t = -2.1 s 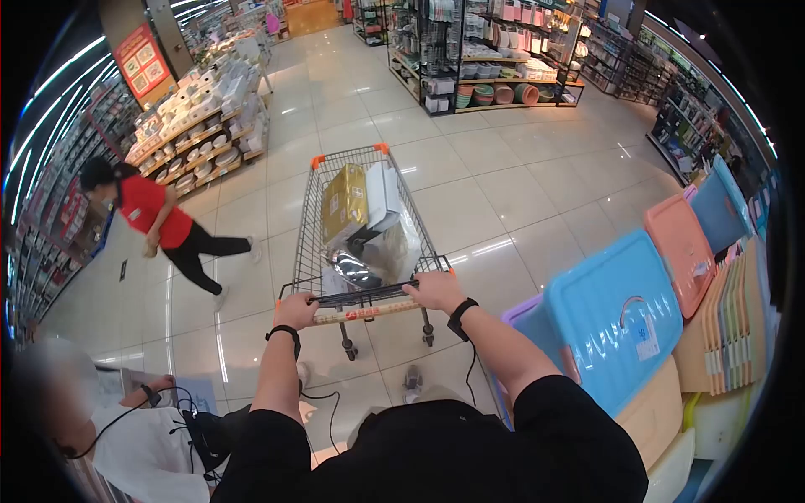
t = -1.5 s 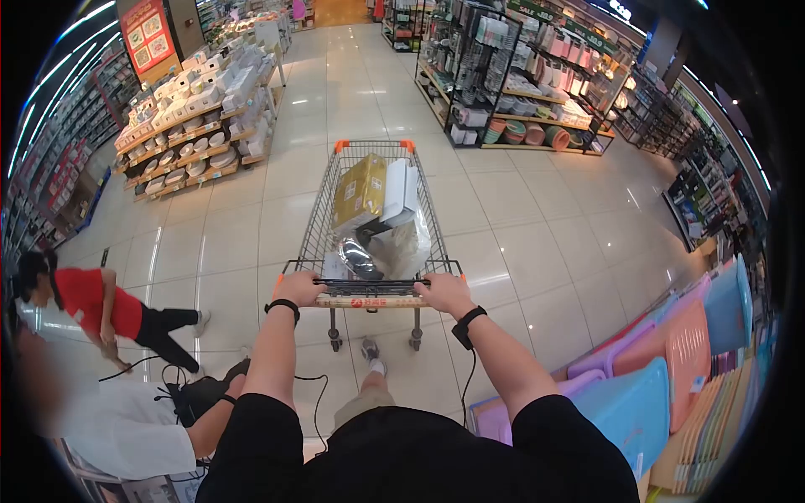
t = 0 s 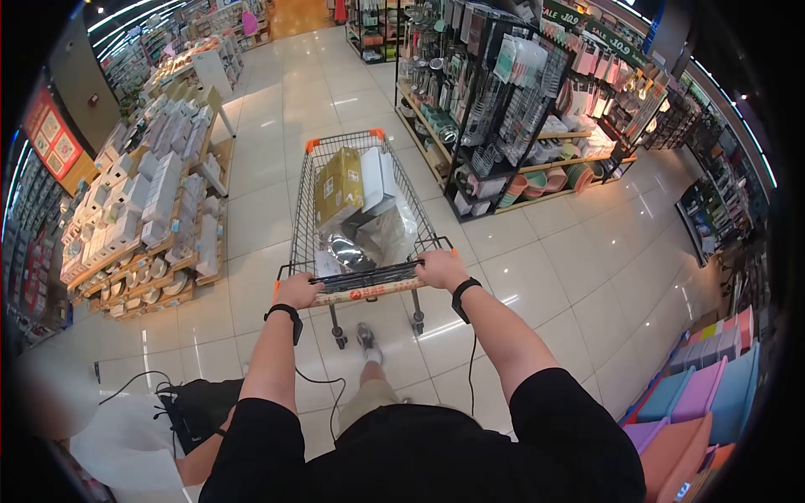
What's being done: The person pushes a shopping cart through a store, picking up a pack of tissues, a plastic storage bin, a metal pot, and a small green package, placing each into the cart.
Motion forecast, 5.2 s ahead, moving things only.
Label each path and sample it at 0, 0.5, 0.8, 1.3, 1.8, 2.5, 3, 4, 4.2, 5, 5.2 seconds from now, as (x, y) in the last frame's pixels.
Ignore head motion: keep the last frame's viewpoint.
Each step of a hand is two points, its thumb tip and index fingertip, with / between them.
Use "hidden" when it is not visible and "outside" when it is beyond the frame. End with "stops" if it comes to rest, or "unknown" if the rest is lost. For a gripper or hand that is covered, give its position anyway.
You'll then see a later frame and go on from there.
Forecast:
wire shopping cart with orange corners: (355, 216) (352, 143) (349, 117) (349, 80) (346, 58) (347, 37) (345, 27) (342, 13) (343, 11) (340, 7) (339, 4)
left hand: (320, 288)/(311, 282) (317, 196)/(312, 197) (315, 164)/(310, 165) (317, 115)/(312, 118) (324, 89)/(319, 92) (330, 54)/(325, 59) (329, 43)/(324, 48) (330, 25)/(326, 29) (332, 23)/(328, 26) (334, 13)/(331, 17) (330, 12)/(327, 16)
right hand: (421, 267)/(422, 263) (403, 181)/(406, 181) (394, 148)/(396, 149) (384, 100)/(387, 104) (381, 73)/(383, 77) (375, 48)/(377, 52) (370, 36)/(372, 39) (363, 19)/(365, 21) (364, 17)/(366, 19) (364, 11)/(365, 12) (359, 8)/(360, 9)

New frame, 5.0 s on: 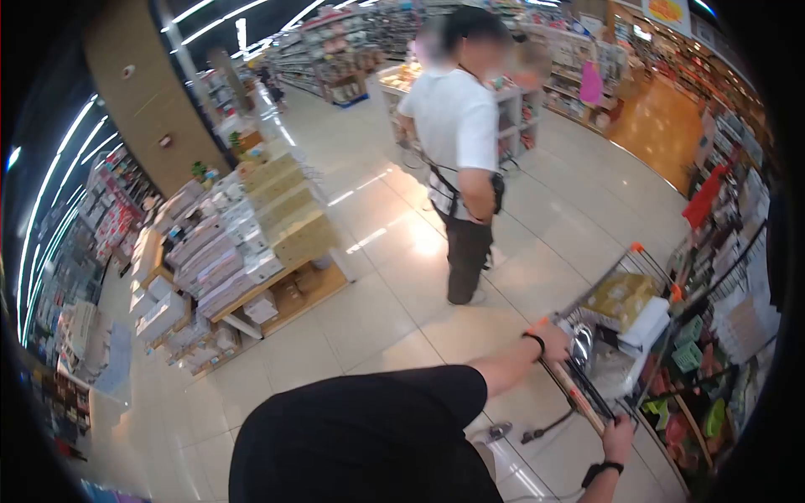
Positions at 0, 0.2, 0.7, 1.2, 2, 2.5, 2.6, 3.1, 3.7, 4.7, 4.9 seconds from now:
wire shopping cart with orange corners: (614, 337) (633, 317) (655, 275) (664, 220) (671, 170) (670, 147) (670, 145) (667, 129) (674, 126) (684, 118) (685, 116)
left hand: (564, 358)/(554, 350) (578, 329)/(568, 325) (603, 286)/(596, 281) (629, 231)/(620, 230) (643, 178)/(637, 178) (644, 151)/(641, 152) (644, 146)/(641, 148) (646, 130)/(642, 131) (654, 124)/(651, 125) (669, 118)/(665, 119) (672, 117)/(668, 118)
right hand: (612, 423)/(617, 420) (625, 397)/(630, 394) (654, 344)/(656, 345) (675, 281)/(676, 284) (685, 212)/(685, 215) (684, 183)/(684, 186) (683, 177)/(683, 181) (679, 157)/(680, 161) (681, 150)/(684, 156) (696, 139)/(697, 143) (695, 136)/(698, 142)

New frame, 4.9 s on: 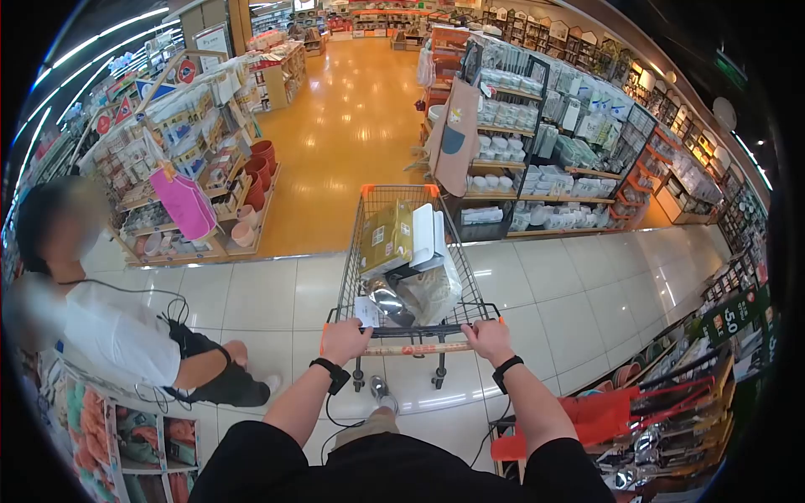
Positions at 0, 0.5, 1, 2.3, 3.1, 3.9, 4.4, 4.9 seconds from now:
wire shopping cart with orange corners: (406, 267) (390, 205) (380, 157) (359, 95) (360, 75) (365, 62) stops
left hand: (370, 329)/(359, 328) (361, 256)/(351, 257) (352, 196)/(345, 199) (345, 109)/(340, 116) (343, 88)/(338, 94) (349, 72)/(344, 74) (352, 64)/(350, 67) (360, 65)/(358, 68)
right hand: (464, 330)/(477, 335) (455, 276)/(460, 275) (432, 209)/(437, 210) (398, 120)/(402, 120) (380, 92)/(384, 96) (381, 73)/(381, 74) (385, 66)/(385, 68) (392, 71)/(391, 72)

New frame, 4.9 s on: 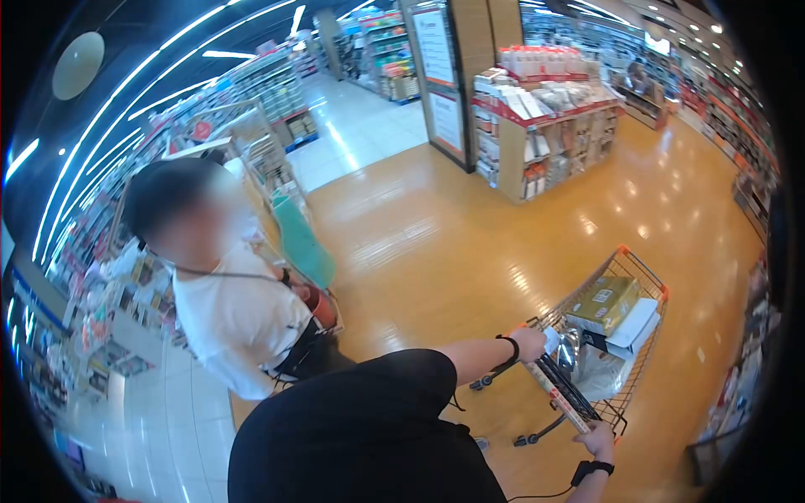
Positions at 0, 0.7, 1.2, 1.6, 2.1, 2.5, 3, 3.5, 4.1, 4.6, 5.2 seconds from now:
wire shopping cart with orange corners: (597, 340) (665, 277) (688, 241) (702, 212) (712, 194) (719, 183) (726, 177) (729, 163) (729, 148) (730, 143) (726, 132)
left hand: (540, 351)/(532, 351) (623, 298)/(615, 299) (654, 262)/(645, 262) (670, 227)/(664, 225) (685, 200)/(682, 200) (701, 194)/(696, 194) (711, 182)/(706, 183) (710, 162)/(706, 162) (716, 151)/(712, 152) (720, 146)/(716, 147) (716, 133)/(713, 135)
right hand: (574, 442)/(587, 428) (665, 378)/(672, 364) (697, 327)/(698, 317) (712, 278)/(712, 273) (721, 249)/(721, 245) (732, 234)/(732, 225) (737, 219)/(737, 212) (736, 193)/(735, 190) (738, 175)/(738, 172) (740, 168)/(739, 166) (735, 154)/(735, 151)

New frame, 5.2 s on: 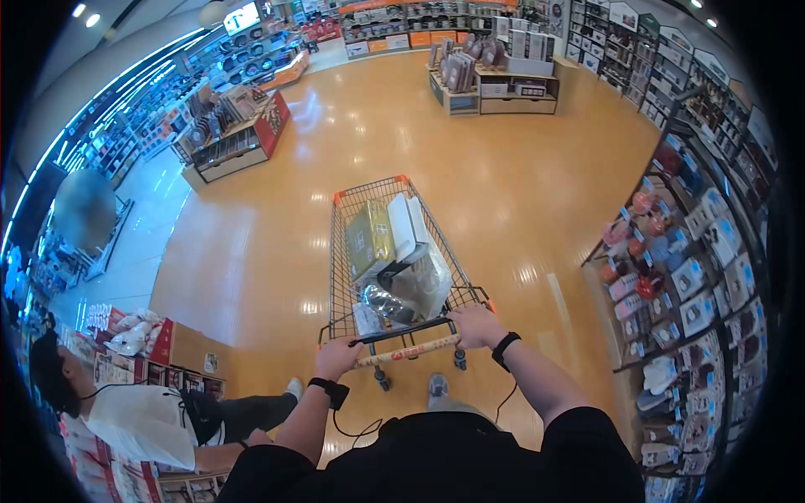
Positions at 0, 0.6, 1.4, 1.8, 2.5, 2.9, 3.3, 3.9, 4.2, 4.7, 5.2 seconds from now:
wire shopping cart with orange corners: (391, 264) (344, 204) (306, 157) (295, 149) (275, 142) (256, 145) (239, 146) (200, 146) (187, 152) (170, 161) (154, 170)
left hand: (360, 345)/(354, 342) (332, 264)/(328, 270) (297, 200)/(296, 207) (287, 189)/(286, 196) (272, 175)/(272, 182) (258, 169)/(258, 176) (242, 162)/(241, 169) (202, 164)/(204, 170) (191, 168)/(192, 174) (174, 174)/(174, 180) (155, 185)/(155, 189)
right hand: (458, 341)/(451, 317) (420, 251)/(409, 232) (364, 181)/(357, 170) (352, 169)/(343, 160) (331, 147)/(320, 142) (313, 142)/(302, 140) (292, 137)/(281, 136) (237, 135)/(230, 136) (221, 141)/(215, 143) (200, 150)/(195, 152) (179, 160)/(175, 162)

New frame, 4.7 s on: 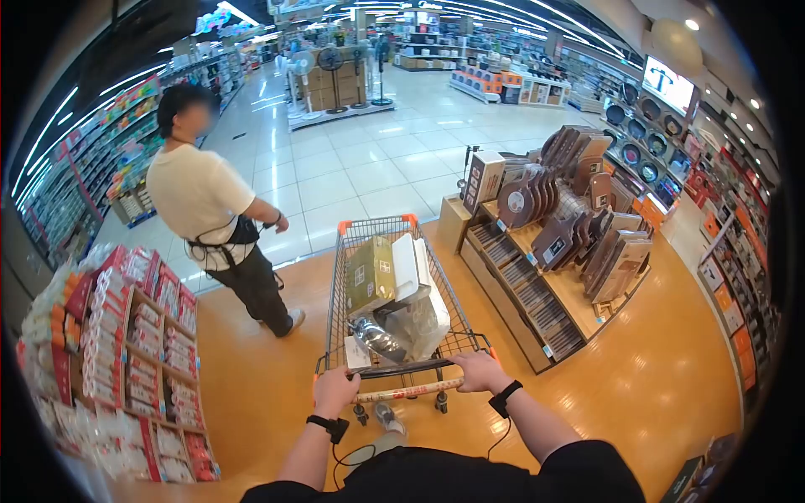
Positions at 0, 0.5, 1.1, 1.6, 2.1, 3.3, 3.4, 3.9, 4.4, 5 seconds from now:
wire shopping cart with orange corners: (391, 302) (369, 226) (354, 171) (340, 147) (329, 139) (293, 109) (291, 109) (282, 105) (264, 100) (256, 98)
left hand: (356, 374)/(349, 374) (333, 276)/(329, 279) (324, 208)/(321, 212) (323, 175)/(320, 180) (322, 153)/(320, 160) (284, 122)/(282, 126) (283, 123)/(280, 128) (273, 118)/(271, 122) (255, 113)/(253, 116) (249, 108)/(248, 112)
right hand: (455, 386)/(450, 357) (419, 291)/(414, 271) (393, 211)/(389, 199) (381, 173)/(376, 165) (374, 158)/(368, 151) (320, 116)/(318, 114) (318, 117)/(316, 115) (306, 113)/(303, 111) (284, 105)/(282, 104) (274, 101)/(273, 101)

